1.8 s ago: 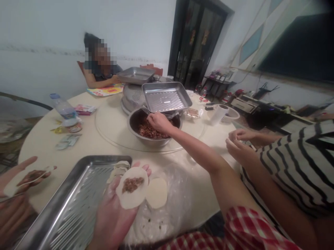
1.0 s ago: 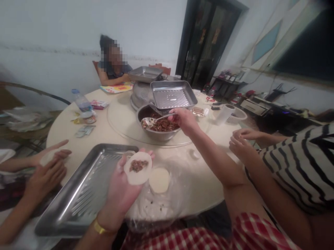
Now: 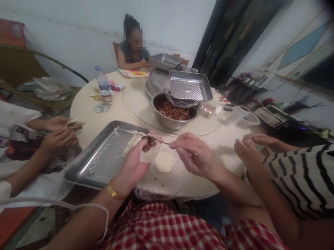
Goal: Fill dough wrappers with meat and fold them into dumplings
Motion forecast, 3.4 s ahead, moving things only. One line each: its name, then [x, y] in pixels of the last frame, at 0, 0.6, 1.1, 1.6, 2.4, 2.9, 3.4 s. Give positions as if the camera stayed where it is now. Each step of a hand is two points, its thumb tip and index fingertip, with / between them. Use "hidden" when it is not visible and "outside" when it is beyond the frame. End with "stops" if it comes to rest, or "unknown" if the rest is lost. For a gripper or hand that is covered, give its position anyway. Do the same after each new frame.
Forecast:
round dough wrapper with meat filling: [149, 149] [146, 149] [143, 147] [141, 146] [139, 152] [138, 150] [121, 163]
metal spoon: [160, 142] [189, 108] hidden hidden hidden hidden hidden
small ridged steel tray: [190, 86] [190, 86] [190, 85] [188, 86] [183, 88] [181, 93] [180, 97]
left hand: [149, 139]/[153, 134] [144, 141]/[150, 133] [139, 141]/[146, 133] [136, 141]/[144, 131] [133, 146]/[143, 134] [133, 144]/[142, 136] [107, 152]/[125, 141]
right hand: [178, 150]/[167, 148] [193, 109]/[190, 110] [202, 104]/[198, 102] unknown

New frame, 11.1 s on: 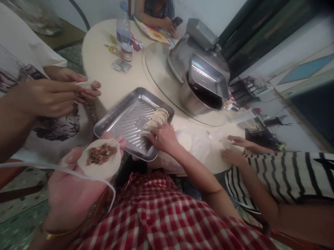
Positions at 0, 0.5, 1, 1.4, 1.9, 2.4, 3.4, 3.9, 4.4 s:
round dough wrapper with meat filling: [101, 158] [100, 159] [99, 160] [100, 160] [103, 156] [121, 148] [189, 150] [192, 147] [196, 147]
right hand: [148, 135]/[154, 136] [148, 136]/[156, 139] [151, 137]/[156, 140] [148, 134]/[152, 137] [146, 133]/[148, 137] [148, 132]/[145, 128] [231, 148]/[226, 142] [220, 133]/[219, 129] [241, 143]/[231, 134]

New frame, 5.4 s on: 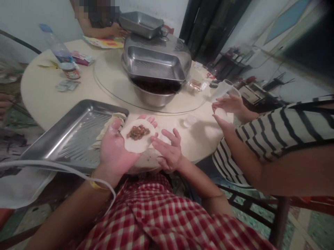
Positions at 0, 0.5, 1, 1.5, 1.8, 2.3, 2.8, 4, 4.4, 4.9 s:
round dough wrapper with meat filling: [139, 135] [142, 133] [145, 135] [147, 137] [146, 138] [139, 135] [142, 134] stops
left hand: [121, 118]/[142, 115] [121, 119]/[144, 116] [126, 119]/[147, 117] [130, 121]/[149, 118] [131, 124]/[150, 119] [126, 126]/[146, 120] [119, 122]/[140, 118] [120, 119]/[143, 116] stops
right hand: [154, 164]/[146, 153] [164, 157]/[157, 147] [190, 120]/[191, 116] unknown

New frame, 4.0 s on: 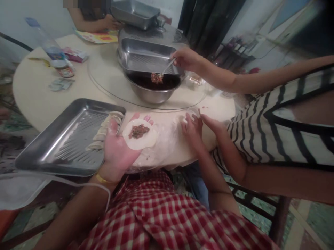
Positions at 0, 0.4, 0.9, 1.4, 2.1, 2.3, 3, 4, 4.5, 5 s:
round dough wrapper with meat filling: [139, 133] [139, 133] [141, 134] [142, 135] [137, 135] [135, 135] [135, 133] [146, 141] [144, 140] [149, 144]
left hand: [114, 118]/[139, 114] [115, 118]/[139, 115] [116, 120]/[140, 114] [117, 122]/[140, 116] [111, 118]/[137, 115] [109, 118]/[136, 114] [108, 117]/[134, 113] [125, 122]/[148, 120] [125, 121]/[148, 118] [132, 120]/[153, 121]
right hand: [182, 122]/[185, 114] [188, 117]/[188, 113] [193, 117]/[192, 111] [135, 172]/[128, 156] [151, 171]/[143, 164] [149, 170]/[141, 164] [168, 149]/[159, 141] [150, 158]/[145, 158] [152, 154]/[146, 153] [153, 161]/[151, 161]

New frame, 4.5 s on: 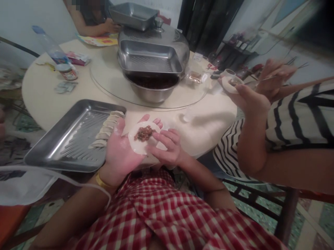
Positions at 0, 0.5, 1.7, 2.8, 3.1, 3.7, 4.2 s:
round dough wrapper with meat filling: [144, 137] [149, 141] [149, 139] [151, 142] [150, 145] [154, 147] [156, 141]
left hand: [124, 118]/[147, 116] [131, 118]/[152, 119] [132, 119]/[154, 119] [138, 120]/[157, 119] [154, 134]/[156, 123] [157, 138]/[160, 135] [153, 132]/[157, 124]
right hand: [152, 151]/[145, 149] [152, 157]/[150, 157] [158, 154]/[152, 151] [155, 155]/[150, 157] [153, 155]/[149, 154] [157, 151]/[150, 147] [158, 141]/[157, 129]

